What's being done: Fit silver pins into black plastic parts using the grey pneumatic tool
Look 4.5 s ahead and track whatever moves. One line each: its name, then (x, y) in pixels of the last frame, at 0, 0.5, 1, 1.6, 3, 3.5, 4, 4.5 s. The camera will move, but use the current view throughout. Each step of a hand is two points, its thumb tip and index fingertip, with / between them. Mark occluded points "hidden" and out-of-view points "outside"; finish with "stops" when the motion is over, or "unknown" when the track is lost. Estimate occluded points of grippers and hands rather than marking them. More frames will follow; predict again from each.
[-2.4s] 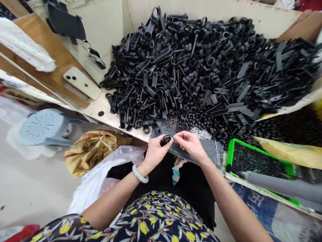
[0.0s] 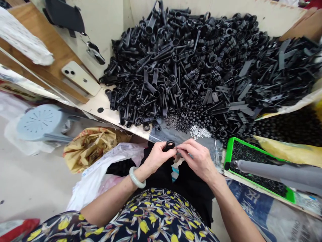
black plastic ring-ended part: (169, 146) (169, 147) (169, 148) (172, 150) (174, 157) (174, 157) stops
left hand: (178, 150)/(175, 156) (179, 149)/(176, 156) (179, 150)/(175, 156) (182, 152)/(179, 158) (179, 154)/(183, 156) (178, 154)/(182, 156) (178, 154)/(181, 157) (177, 151)/(177, 161)
right hand: (181, 150)/(176, 149) (181, 153)/(177, 149) (181, 155)/(178, 150) (183, 155)/(181, 154) (180, 158)/(177, 154) (180, 159)/(177, 156) (181, 159)/(177, 155) (179, 155)/(177, 155)

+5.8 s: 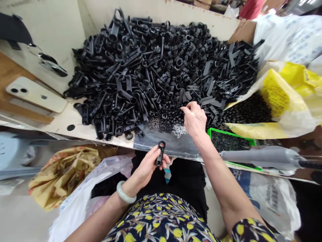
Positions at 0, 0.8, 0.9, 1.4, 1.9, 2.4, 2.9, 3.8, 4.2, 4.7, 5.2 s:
black plastic ring-ended part: (160, 153) (162, 144) (164, 146) (167, 146) (166, 148) (168, 150) (161, 150) (167, 140) (167, 140) (176, 141) (177, 143)
flat black plastic cover strip: hidden (172, 147) (167, 149) (168, 152) (167, 154) (168, 157) (162, 157) (171, 142) (172, 141) (179, 143) hidden
left hand: (163, 148)/(166, 148) (162, 138)/(166, 134) (163, 140)/(168, 137) (171, 149)/(171, 144) (171, 150)/(173, 149) (171, 152)/(173, 155) (164, 150)/(165, 148) (160, 134)/(162, 133) (176, 119)/(173, 120) (176, 133)/(177, 130) (179, 144)/(181, 143)
right hand: (188, 112)/(182, 110) (174, 151)/(172, 145) (171, 155)/(170, 146) (171, 155)/(171, 148) (171, 156)/(177, 146) (171, 155)/(172, 145) (158, 165)/(157, 158) (173, 143)/(173, 141) (174, 144)/(173, 140) (179, 146)/(178, 139) (181, 138)/(180, 140)

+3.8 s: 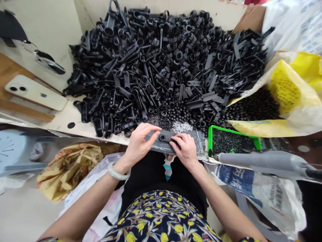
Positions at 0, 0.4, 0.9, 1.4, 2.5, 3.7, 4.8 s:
black plastic ring-ended part: (166, 138) (167, 138) (175, 139) (177, 141) (173, 144) stops
flat black plastic cover strip: (171, 139) (172, 139) (179, 140) hidden hidden hidden hidden
grey pneumatic tool: (261, 161) (261, 161) (261, 161) (261, 161) (261, 161) (222, 131) hidden
left hand: (158, 132)/(161, 130) (175, 116)/(173, 117) (175, 130)/(177, 128) (179, 142)/(181, 140) (179, 142)/(179, 143) (178, 142)/(178, 145) (178, 142)/(177, 145)
right hand: (172, 141)/(172, 138) (173, 142)/(173, 138) (178, 144)/(177, 136) (180, 135)/(180, 138) (180, 139)/(180, 142) (192, 128)/(194, 129) unknown

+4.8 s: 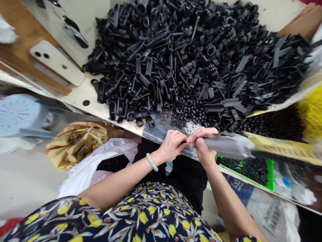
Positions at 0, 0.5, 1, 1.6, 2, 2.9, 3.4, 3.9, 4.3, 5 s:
black plastic ring-ended part: (183, 143) (158, 156) hidden hidden hidden hidden hidden hidden hidden hidden
left hand: (189, 143)/(187, 145) (165, 156)/(164, 155) (119, 163)/(123, 159) (169, 130)/(170, 132) (165, 133)/(165, 137) (180, 138)/(177, 141) (183, 143)/(179, 147) (180, 144)/(176, 147) (179, 143)/(177, 146) (179, 142)/(176, 144)

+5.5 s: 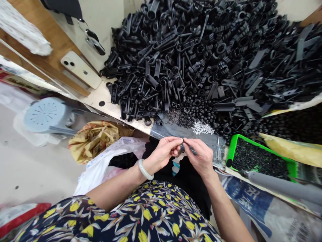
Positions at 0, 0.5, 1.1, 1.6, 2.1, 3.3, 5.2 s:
black plastic ring-ended part: hidden hidden hidden hidden (158, 118) (180, 136) hidden
left hand: (186, 140)/(184, 143) (185, 141)/(183, 145) (186, 141)/(183, 146) (187, 142)/(185, 146) (162, 125)/(164, 118) (180, 144)/(182, 133) unknown

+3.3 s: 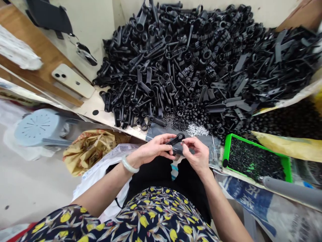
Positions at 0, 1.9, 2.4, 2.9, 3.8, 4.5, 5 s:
black plastic ring-ended part: (175, 141) hidden hidden (177, 147) (177, 148) (175, 146) (175, 146)
right hand: (185, 145)/(183, 144) (182, 152)/(179, 148) (181, 150)/(180, 148) (180, 149)/(181, 148) (186, 155)/(178, 149) (181, 147)/(180, 148) (184, 147)/(182, 151)

